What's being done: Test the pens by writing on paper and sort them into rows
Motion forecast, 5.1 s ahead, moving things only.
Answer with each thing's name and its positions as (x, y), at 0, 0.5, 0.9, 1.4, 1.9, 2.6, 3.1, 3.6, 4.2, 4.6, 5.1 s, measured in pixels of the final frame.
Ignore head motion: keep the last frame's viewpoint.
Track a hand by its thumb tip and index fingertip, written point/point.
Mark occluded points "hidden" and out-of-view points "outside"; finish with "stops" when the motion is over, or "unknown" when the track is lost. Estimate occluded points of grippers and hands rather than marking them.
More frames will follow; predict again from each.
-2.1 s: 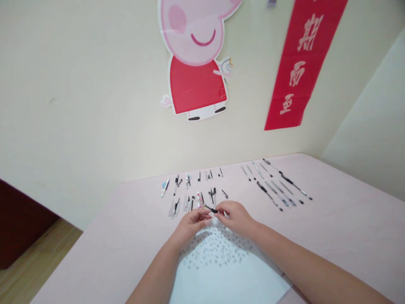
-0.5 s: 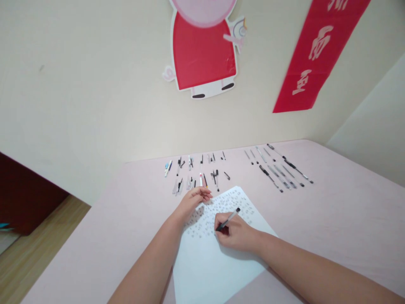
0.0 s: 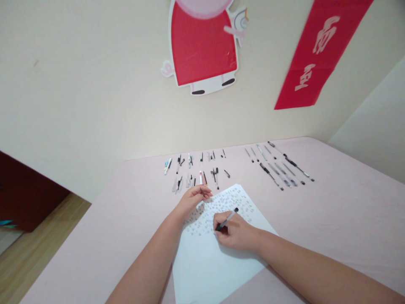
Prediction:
clear gel pen with black grip: (227, 220) (226, 220) (227, 221) (232, 210) (231, 212) (239, 221) (232, 183) (229, 188) (219, 203) (215, 211) (231, 205)
left hand: (206, 198)/(211, 192) (205, 198)/(211, 192) (205, 198)/(211, 192) (205, 198)/(211, 193) (205, 199)/(211, 193) (205, 199)/(212, 194) (204, 200)/(212, 195) (205, 199)/(212, 195) (210, 190)/(213, 187) (210, 192)/(210, 193) (207, 190)/(209, 188)
right hand: (222, 233)/(216, 234) (222, 233)/(217, 236) (223, 234)/(218, 237) (222, 224)/(220, 225) (220, 222)/(217, 223) (219, 207)/(212, 207) (226, 176)/(221, 171) (227, 181)/(220, 175) (213, 194)/(203, 182) (211, 203)/(198, 193) (215, 192)/(207, 184)

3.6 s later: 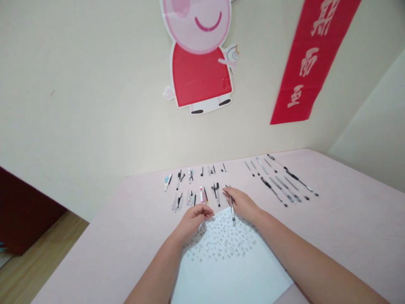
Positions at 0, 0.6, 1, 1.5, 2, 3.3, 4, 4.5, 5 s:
clear gel pen with black grip: (231, 205) (221, 224) (217, 233) (233, 226) (234, 215) (227, 211) (226, 211) (226, 210) (227, 207)
left hand: (206, 219)/(214, 213) (211, 209)/(214, 205) (212, 211)/(211, 212) (208, 208)/(210, 206) (210, 212)/(214, 206) (211, 215)/(218, 213) stops
right hand: (229, 198)/(222, 191) (214, 213)/(204, 200) (212, 224)/(198, 213) (216, 212)/(207, 203) (219, 209)/(208, 207) (213, 209)/(203, 203) (211, 210)/(202, 202) stops

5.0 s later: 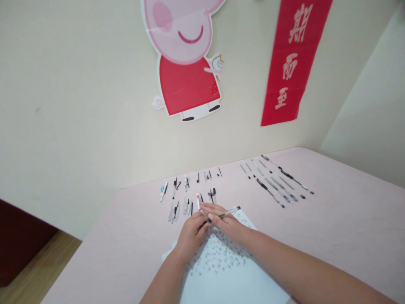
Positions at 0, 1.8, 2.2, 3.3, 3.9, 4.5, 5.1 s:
clear gel pen with black grip: (224, 214) (242, 177) (241, 174) (240, 172) stops
left hand: (210, 224)/(216, 221) (201, 215)/(202, 209) (202, 217)/(204, 209) (202, 218)/(204, 209) (202, 217)/(205, 211) stops
right hand: (209, 216)/(201, 208) (244, 186)/(249, 191) (243, 183)/(247, 185) (241, 180)/(242, 179) (242, 180)/(242, 177) (219, 194)/(220, 196) (217, 200)/(219, 198)

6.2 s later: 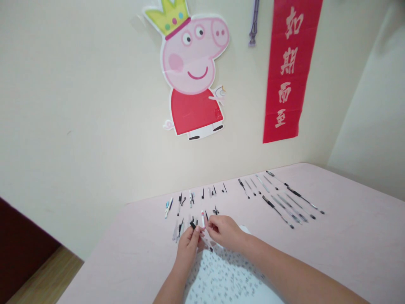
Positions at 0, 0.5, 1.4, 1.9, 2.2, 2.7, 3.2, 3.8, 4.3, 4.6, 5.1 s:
thin black ink refill: (216, 210) (218, 213) (216, 207) (221, 202) (221, 203) (218, 208) (219, 211) (222, 212) (225, 212) (224, 210) (218, 213)
left hand: (200, 227)/(203, 235) (199, 227)/(199, 239) (198, 225)/(202, 226) (207, 232)/(209, 230) (207, 233)/(209, 230) (207, 234)/(210, 230) (206, 232)/(209, 229) (206, 234)/(209, 230) (207, 234)/(210, 230) (206, 234)/(210, 229) (201, 231)/(204, 226)
right hand: (209, 228)/(211, 231) (221, 223)/(222, 222) (221, 216)/(220, 218) (214, 210)/(214, 211) (214, 211)/(214, 212) (211, 217)/(211, 219) (220, 215)/(213, 213) (223, 212)/(217, 212) (223, 213)/(221, 215) (221, 211)/(218, 213) (212, 217)/(211, 216)

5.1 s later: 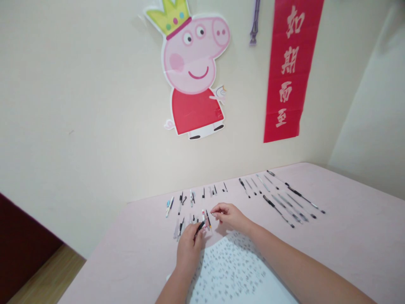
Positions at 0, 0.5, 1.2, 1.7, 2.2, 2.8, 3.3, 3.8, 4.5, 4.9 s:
thin black ink refill: (218, 212) (217, 215) (215, 219) (215, 220) (215, 220) (213, 223) (212, 224) (212, 224) hidden hidden
right hand: (213, 216)/(211, 214) (212, 218)/(212, 218) (212, 222)/(210, 222) (212, 222)/(210, 223) (212, 223)/(210, 224) (212, 226)/(211, 225) (212, 225)/(211, 226) (212, 224)/(212, 227) (211, 225)/(216, 232) (208, 225)/(215, 231)

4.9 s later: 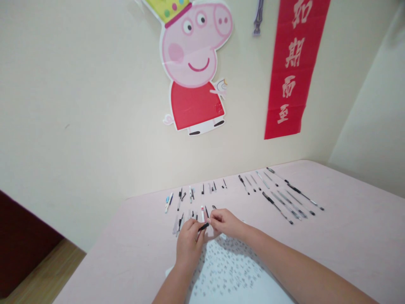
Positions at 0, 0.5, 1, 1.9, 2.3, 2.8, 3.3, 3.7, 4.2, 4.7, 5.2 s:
clear pen barrel with black grip: (201, 229) (197, 222) (206, 221) (245, 262) (251, 262) (250, 270) (250, 272) stops
left hand: (203, 229)/(207, 227) (200, 226)/(198, 214) (204, 228)/(201, 212) (202, 225)/(206, 220) (204, 227)/(209, 222) (206, 229)/(211, 224) stops
right hand: (207, 221)/(214, 227) (211, 228)/(200, 222) (212, 225)/(201, 216) (230, 280)/(232, 285) (236, 284)/(235, 288) (244, 293)/(236, 292) (244, 291)/(237, 294) (244, 294)/(237, 297) (245, 296)/(238, 300) stops

